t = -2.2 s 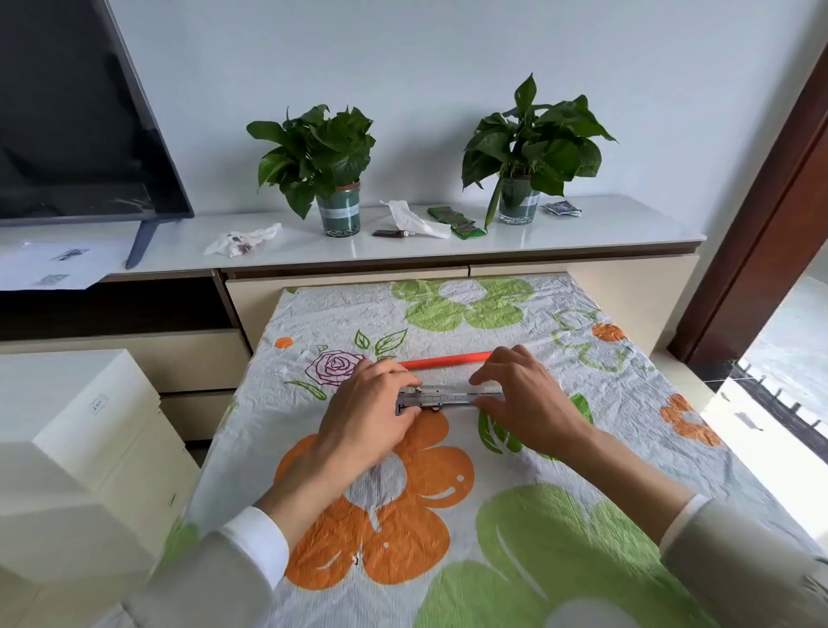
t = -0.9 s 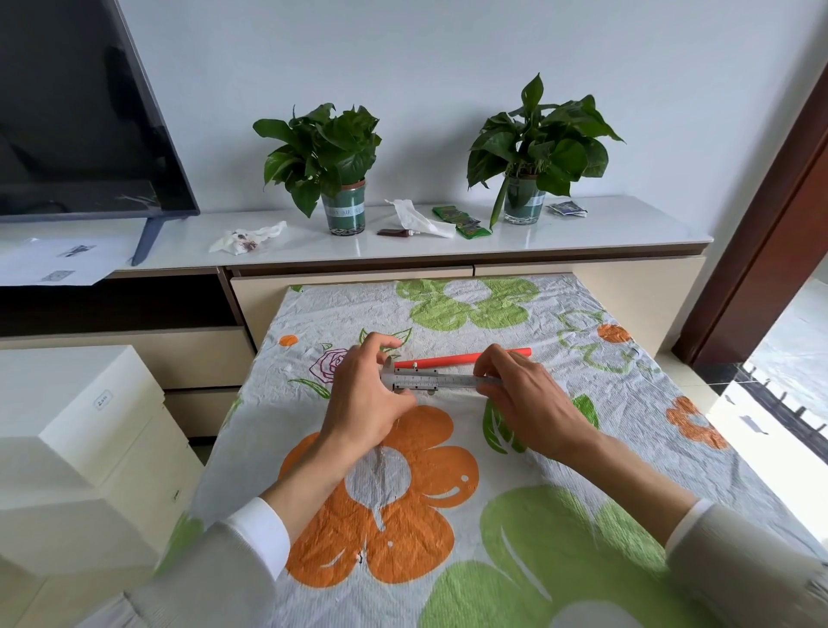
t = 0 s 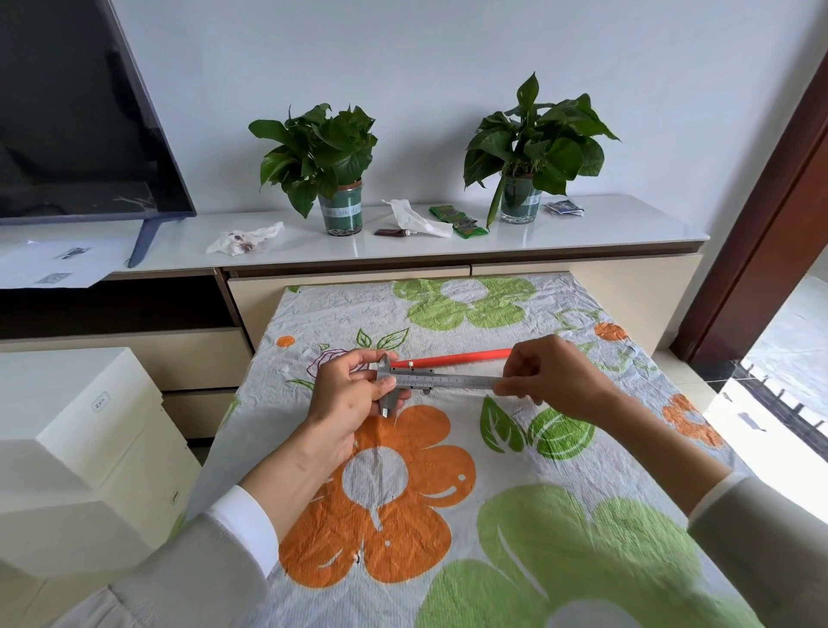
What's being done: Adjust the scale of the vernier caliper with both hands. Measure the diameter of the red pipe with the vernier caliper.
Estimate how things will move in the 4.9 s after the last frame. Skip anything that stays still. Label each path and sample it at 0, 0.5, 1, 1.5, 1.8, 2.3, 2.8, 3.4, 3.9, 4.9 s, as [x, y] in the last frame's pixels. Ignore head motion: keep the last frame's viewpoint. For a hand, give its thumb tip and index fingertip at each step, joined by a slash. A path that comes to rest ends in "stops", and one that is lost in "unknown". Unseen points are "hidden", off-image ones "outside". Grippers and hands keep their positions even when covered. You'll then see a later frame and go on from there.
steel vernier caliper: [455, 381] [456, 378] [455, 378] [455, 378] [456, 378] [455, 385] [461, 382] [473, 406] [476, 402] [503, 393]
left hand: [389, 389]/[393, 365] [382, 390]/[388, 364] [381, 390]/[387, 364] [371, 387]/[389, 361] [365, 384]/[389, 361] [371, 375]/[381, 361] [382, 375]/[383, 356] [399, 382]/[404, 361] [390, 366]/[398, 346] [431, 390]/[420, 349]
right hand: [493, 391]/[512, 389] [532, 326]/[510, 369] [549, 317]/[512, 366] [550, 318]/[514, 366] [542, 323]/[514, 368] [505, 396]/[502, 398] [479, 380]/[459, 386] [456, 381]/[426, 389] [457, 373]/[433, 379] [483, 362]/[468, 366]

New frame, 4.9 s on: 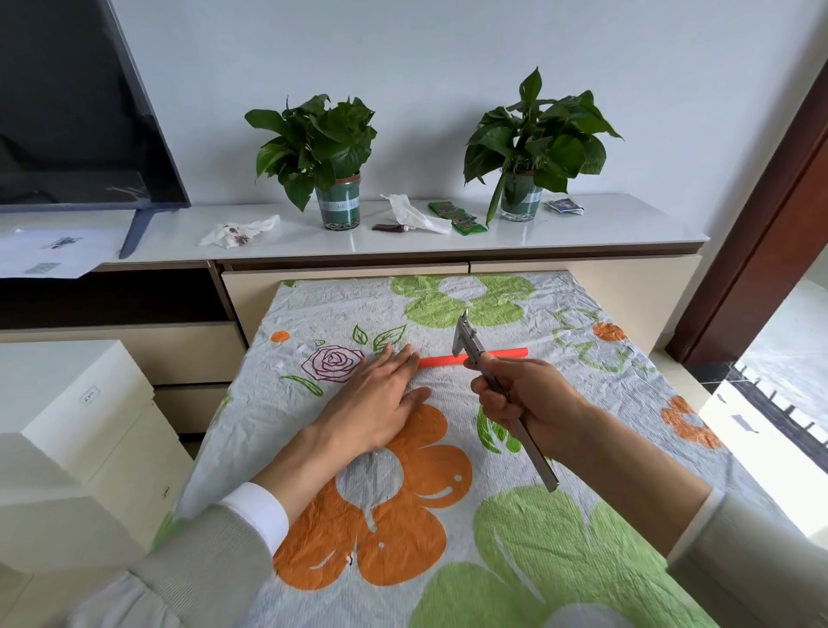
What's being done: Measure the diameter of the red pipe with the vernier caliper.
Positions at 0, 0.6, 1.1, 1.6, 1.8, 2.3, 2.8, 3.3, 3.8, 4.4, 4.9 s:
steel vernier caliper: [501, 392] [500, 392] [498, 393] [497, 393] [498, 394] [497, 394] [497, 394] [497, 394] [499, 394] [495, 384] [484, 396]
left hand: [427, 388]/[418, 346] [429, 388]/[419, 347] [429, 388]/[418, 347] [428, 388]/[419, 347] [428, 387]/[417, 347] [428, 389]/[418, 348] [428, 389]/[417, 347] [429, 389]/[418, 346] [426, 388]/[418, 347] [424, 379]/[417, 345] [393, 331]/[410, 335]
right hand: [481, 361]/[466, 365] [478, 359]/[468, 369] [478, 359]/[469, 370] [476, 360]/[467, 370] [476, 360]/[466, 370] [476, 360]/[466, 370] [477, 361]/[467, 370] [477, 362]/[467, 370] [479, 361]/[467, 370] [479, 349]/[468, 366] [462, 363]/[449, 380]

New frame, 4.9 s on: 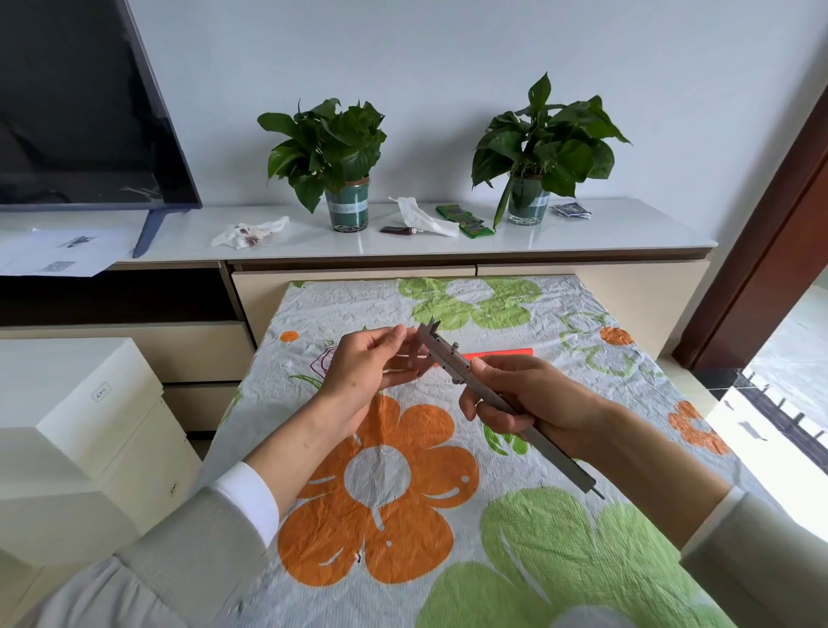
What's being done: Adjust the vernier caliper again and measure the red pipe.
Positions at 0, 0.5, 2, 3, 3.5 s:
steel vernier caliper: [492, 398] [494, 398] [483, 375] [470, 397] [469, 398]
left hand: [401, 332]/[418, 336] [410, 353]/[414, 352] [410, 372]/[407, 361] [408, 399]/[403, 394] [410, 399]/[403, 393]
right hand: [470, 365]/[457, 382] [478, 389]/[475, 392] [499, 391]/[499, 374] [490, 404]/[488, 393] [489, 402]/[490, 394]

